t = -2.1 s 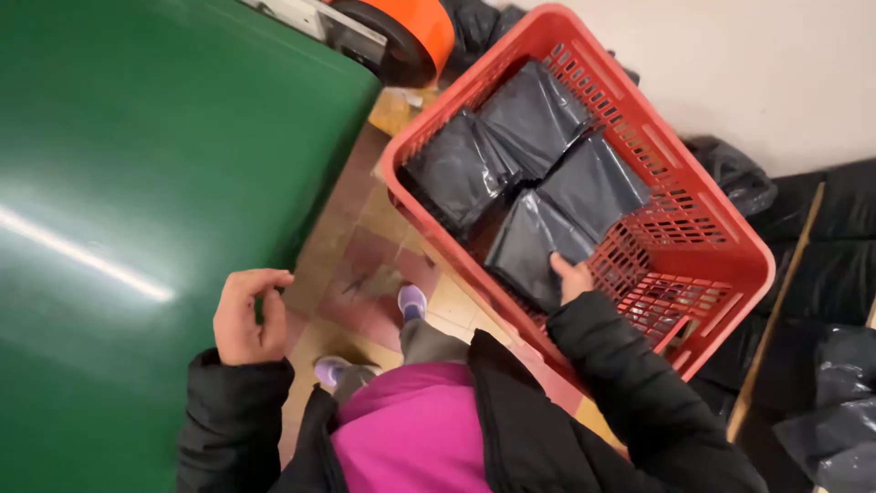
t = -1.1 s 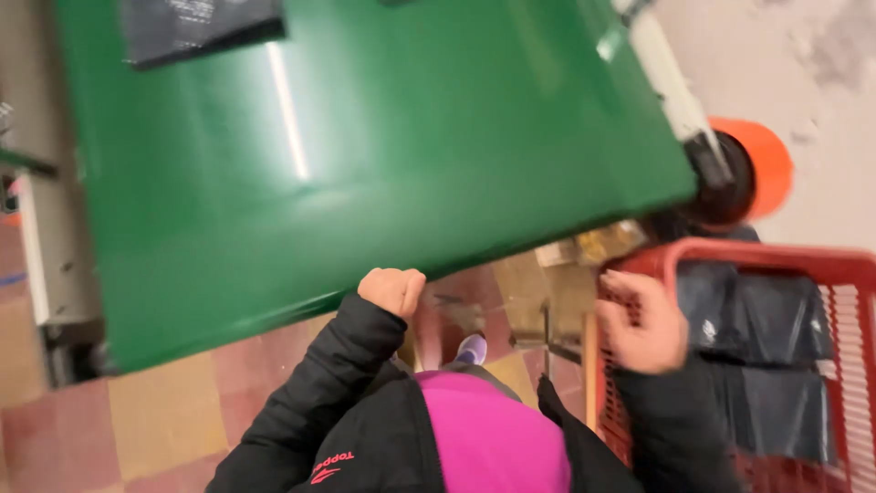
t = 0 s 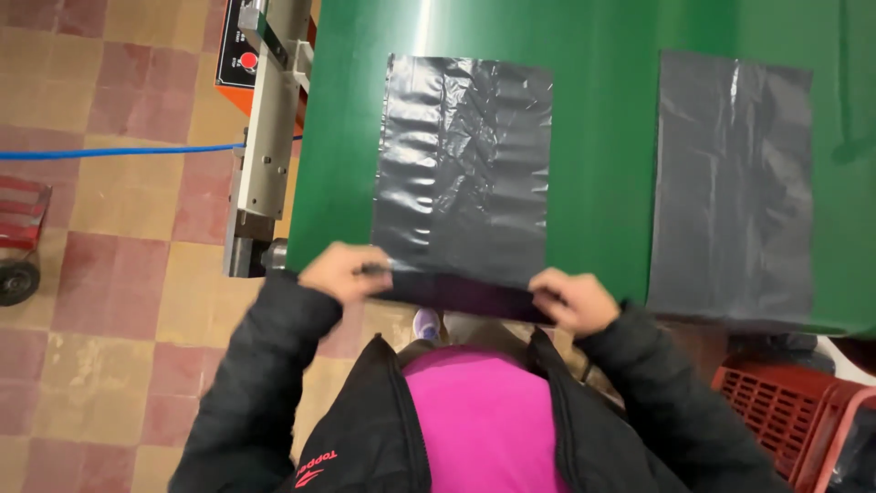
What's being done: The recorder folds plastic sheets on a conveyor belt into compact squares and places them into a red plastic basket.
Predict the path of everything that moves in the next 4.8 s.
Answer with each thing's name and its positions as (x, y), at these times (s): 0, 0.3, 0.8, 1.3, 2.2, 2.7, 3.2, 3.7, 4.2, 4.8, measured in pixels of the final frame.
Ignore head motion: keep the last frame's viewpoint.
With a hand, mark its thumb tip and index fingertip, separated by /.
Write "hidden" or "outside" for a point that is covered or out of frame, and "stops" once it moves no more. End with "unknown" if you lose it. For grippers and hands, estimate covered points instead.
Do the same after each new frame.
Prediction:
black plastic sheet: (465, 185) (448, 178) (443, 183) (450, 187) (477, 226) (498, 236) (499, 277) (499, 238) stops
black plastic sheet: (732, 189) (732, 189) (732, 189) (732, 189) (732, 189) (732, 189) (732, 189) (858, 269) (780, 179) (765, 162)
left hand: (389, 282)/(388, 271) (368, 157)/(367, 171) (368, 180)/(353, 178) (401, 151)/(419, 142) (413, 263)/(412, 260) (462, 214)/(449, 212) (493, 278)/(490, 253) (650, 376)/(683, 371) (637, 144)/(634, 148) (625, 136)/(605, 123)
right hand: (537, 301)/(533, 290) (511, 120)/(515, 112) (500, 130)/(508, 104) (499, 133)/(498, 127) (481, 282)/(471, 249) (505, 265)/(499, 251) (570, 378)/(554, 364) (684, 393)/(685, 373) (786, 169)/(804, 150) (738, 142)/(752, 121)

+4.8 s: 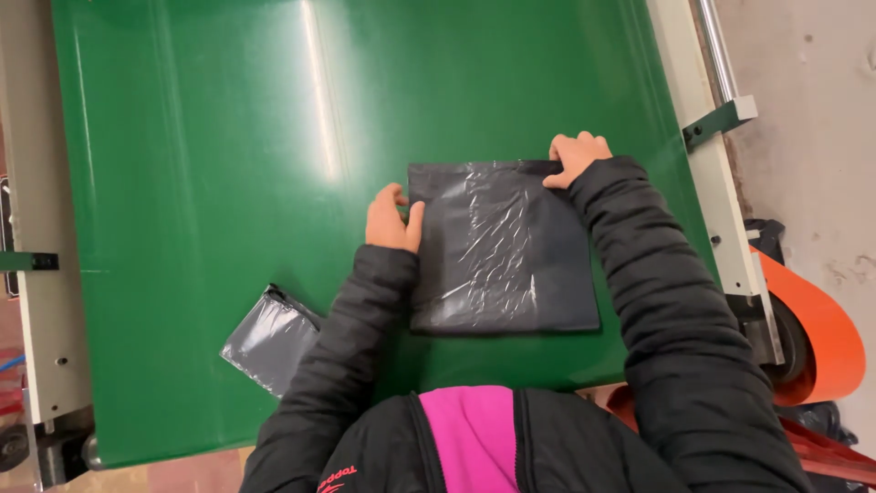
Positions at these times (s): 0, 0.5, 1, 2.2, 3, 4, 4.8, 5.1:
black plastic sheet: (501, 248) (502, 276) (523, 300) (536, 319) (358, 299) outside outside (653, 488)
left hand: (419, 206)/(402, 193) (393, 227)/(444, 227) (459, 342)/(459, 318) (499, 325)/(488, 312) (340, 280)/(318, 260) (526, 459)/(542, 457) (502, 449)/(508, 444) (459, 437)/(462, 429)
right hand: (548, 183)/(557, 160) (570, 261)/(566, 250) (575, 324)/(568, 303) (551, 332)/(562, 312) (383, 307)/(415, 278) outside outside (647, 486)/(643, 469)

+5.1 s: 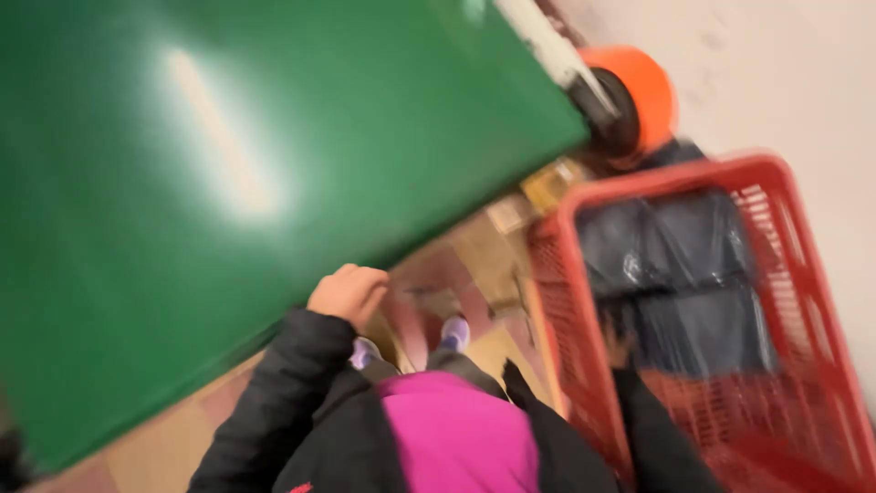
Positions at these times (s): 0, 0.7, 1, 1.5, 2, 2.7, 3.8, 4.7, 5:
black plastic sheet: hidden outside outside outside (37, 191) (5, 178) (92, 218) (161, 221) (177, 231)
left hand: (380, 290)/(380, 281) (208, 327)/(166, 291) (162, 339)/(108, 300) (113, 356)/(116, 346) (56, 228)/(60, 236) (80, 190)/(77, 176) (119, 284)/(124, 276) (111, 220)/(85, 225) (301, 242)/(307, 222)
right hand: (615, 325)/(603, 309) (244, 294)/(213, 243) (226, 301)/(185, 248) (253, 286)/(234, 279) (126, 121)/(130, 113) (94, 133)/(88, 123) (120, 288)/(91, 288) (224, 255)/(213, 256) (403, 252)/(397, 240)

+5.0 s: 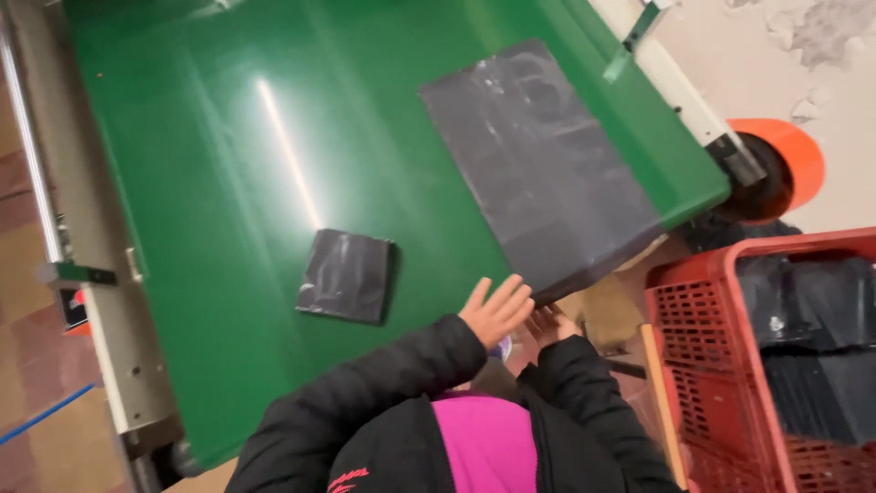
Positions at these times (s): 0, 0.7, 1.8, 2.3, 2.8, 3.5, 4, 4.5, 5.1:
black plastic sheet: (346, 275) (346, 275) (346, 275) (346, 275) (346, 275) (346, 275) (366, 251) (385, 228) hidden
black plastic sheet: (541, 171) (562, 173) (545, 169) (566, 186) (580, 203) (609, 201) (414, 229) (416, 256) (741, 352)
left hand: (511, 316)/(525, 297) (533, 188)/(533, 187) (468, 160)/(494, 163) (516, 212)/(475, 187) (560, 261)/(546, 261) (561, 201)/(550, 195) (376, 223)/(357, 230) (387, 237)/(371, 230) (764, 313)/(799, 300)
right hand: (550, 313)/(540, 297) (659, 200)/(665, 177) (572, 97)/(574, 90) (620, 205)/(611, 192) (562, 265)/(549, 242) (602, 223)/(609, 217) (430, 235)/(435, 205) (425, 257)/(444, 211) (776, 368)/(774, 356)

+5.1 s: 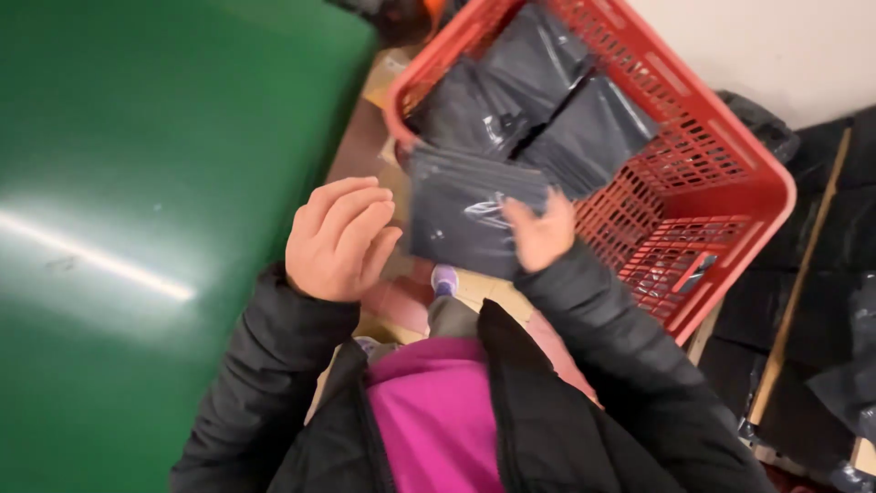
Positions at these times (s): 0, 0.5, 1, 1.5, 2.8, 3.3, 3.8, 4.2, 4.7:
black plastic sheet: (472, 212) (528, 245) (509, 253) (495, 243) hidden hidden hidden hidden hidden
left hand: (393, 224)/(390, 204) (518, 226)/(529, 207) (515, 247)/(502, 220) (441, 335)/(420, 321) (128, 398)/(116, 385) outside outside outside outside
right hand: (506, 205)/(505, 191) (538, 244)/(541, 239) (516, 253)/(540, 249) (491, 284)/(512, 293) (178, 288)/(144, 297) outside outside outside outside

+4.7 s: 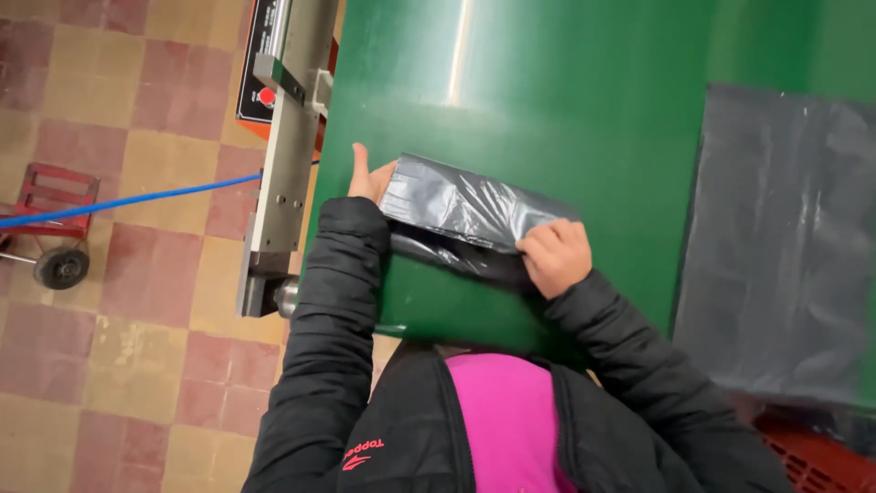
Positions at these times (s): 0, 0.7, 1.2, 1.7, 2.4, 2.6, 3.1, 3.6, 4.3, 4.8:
black plastic sheet: (472, 219) (493, 229) (530, 244) (541, 270) stops
black plastic sheet: (783, 246) (783, 246) (783, 246) (783, 246) (784, 278) (821, 264) (760, 225) (775, 214) (848, 269) (814, 282)
left hand: (355, 145)/(416, 157) (416, 255)/(421, 243) (488, 221)/(493, 257) (521, 247)/(493, 242) (748, 406)/(793, 410) (794, 332)/(817, 326) (683, 147)/(665, 148) (741, 196)/(734, 194) (715, 302)/(741, 278) (764, 235)/(729, 263)
right hand: (523, 247)/(522, 245) (525, 288)/(520, 278) (513, 307)/(498, 291) (582, 326)/(558, 319) (760, 420)/(760, 403) outside (867, 165)/outside (848, 156)/(852, 138) outside (783, 328)/(772, 310)

